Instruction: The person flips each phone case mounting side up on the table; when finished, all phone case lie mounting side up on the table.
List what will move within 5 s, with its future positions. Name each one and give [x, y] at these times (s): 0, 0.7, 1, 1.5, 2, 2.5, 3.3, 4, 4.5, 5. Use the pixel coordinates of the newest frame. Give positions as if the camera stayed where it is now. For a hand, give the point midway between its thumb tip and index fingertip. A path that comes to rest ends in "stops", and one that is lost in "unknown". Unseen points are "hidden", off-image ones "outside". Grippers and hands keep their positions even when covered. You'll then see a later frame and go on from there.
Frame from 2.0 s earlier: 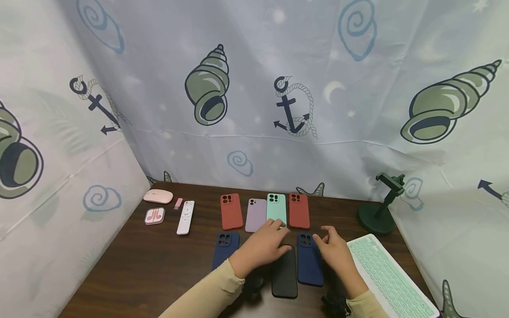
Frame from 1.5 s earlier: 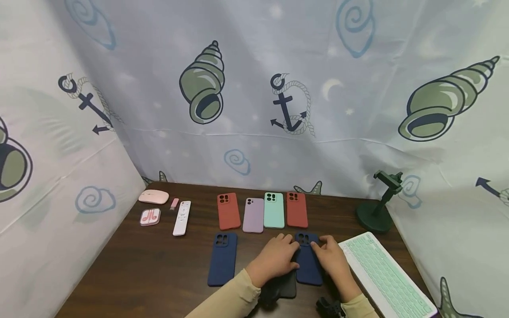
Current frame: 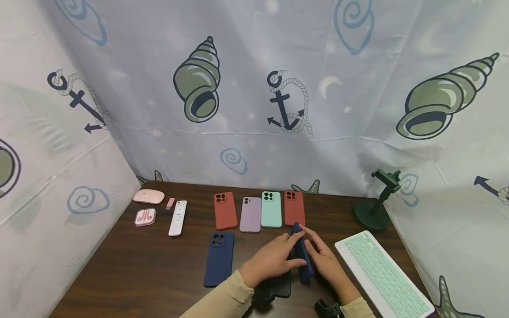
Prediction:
navy blue phone case: [302, 253] [301, 255] [304, 255] [313, 252] stops
black phone case: [281, 283] [281, 283] [281, 283] [281, 283] [281, 283] [277, 260] [273, 254] [271, 256] stops
left hand: [299, 246] [290, 248] [283, 252] [283, 247] [266, 237] [264, 244] [265, 240] [271, 235] [267, 233] [262, 232]
right hand: [296, 233] [287, 241] [293, 243] [293, 237] [278, 243] [275, 243] [275, 240] [269, 240] [267, 249] [263, 253]

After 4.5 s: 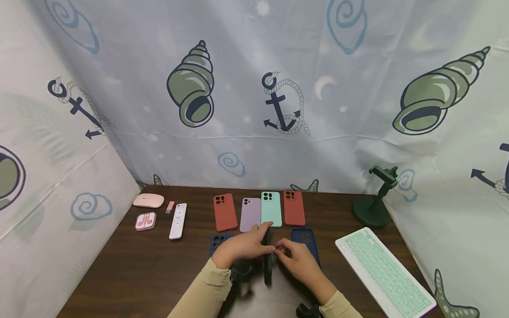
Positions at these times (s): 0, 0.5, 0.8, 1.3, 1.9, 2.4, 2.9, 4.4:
navy blue phone case: [217, 242] [217, 242] [217, 242] [217, 242] [217, 242] [217, 242] [217, 242] [226, 274]
left hand: [267, 234] [261, 232] [257, 235] [253, 244] [257, 232] [213, 225] [204, 234] [213, 242]
right hand: [267, 249] [264, 253] [266, 252] [270, 250] [269, 250] [247, 248] [232, 247] [224, 255]

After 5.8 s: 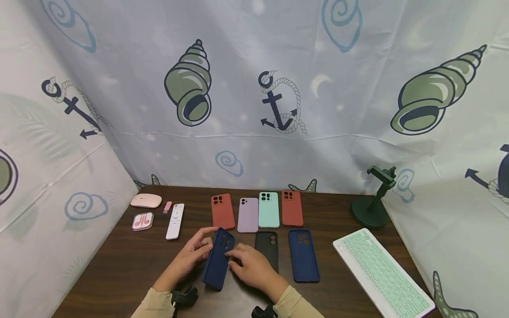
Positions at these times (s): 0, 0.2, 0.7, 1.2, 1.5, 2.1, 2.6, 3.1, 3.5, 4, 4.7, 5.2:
navy blue phone case: [218, 259] [219, 259] [222, 261] [220, 269] stops
left hand: [208, 236] [207, 237] [207, 245] [203, 238] [204, 224] [217, 211] [216, 213] [216, 212] [217, 210] [218, 208] [213, 205] [204, 209]
right hand: [221, 258] [223, 255] [227, 250] [227, 250] [225, 234] [224, 207] [226, 209] [228, 210] [225, 208] [221, 207] [223, 212] [223, 213]

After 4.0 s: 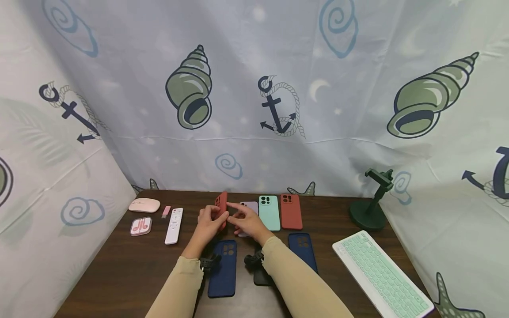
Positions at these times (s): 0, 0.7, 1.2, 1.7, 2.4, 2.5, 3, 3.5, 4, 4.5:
red phone case: [221, 208] [221, 211] [220, 214] [217, 218] [212, 213] stops
lavender phone case: [251, 208] [251, 208] [251, 208] [251, 208] [251, 208] [251, 208] [241, 219] stops
left hand: [218, 211] [213, 208] [204, 213] [203, 219] [225, 213] [230, 215] [238, 226] stops
right hand: [221, 211] [223, 216] [222, 216] [223, 216] [240, 204] [243, 205] stops

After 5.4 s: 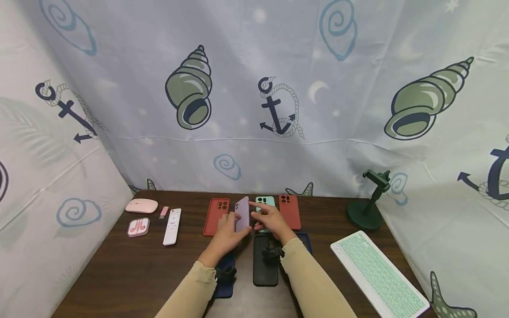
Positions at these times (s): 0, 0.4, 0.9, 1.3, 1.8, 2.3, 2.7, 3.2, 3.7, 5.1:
mint green phone case: [266, 202] [266, 202] [266, 202] [266, 202] [266, 202] [266, 202] [266, 202] [267, 213] [269, 211] [265, 207]
left hand: [239, 223] [234, 218] [227, 214] [224, 217] [224, 221] [245, 218] [256, 216] [257, 221] [258, 220] [259, 215]
right hand: [244, 208] [245, 213] [243, 214] [242, 215] [243, 213] [259, 205] [268, 211] [269, 214] [270, 213] [263, 209]

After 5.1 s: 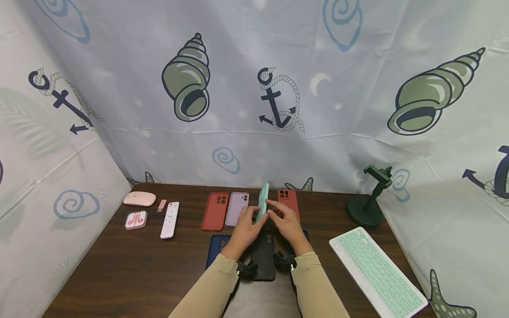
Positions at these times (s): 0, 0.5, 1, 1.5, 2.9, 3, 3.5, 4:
left hand: [257, 210] [252, 207] [246, 208] [247, 217] [280, 212] stops
right hand: [262, 205] [264, 209] [261, 213] [261, 212] [293, 209] stops

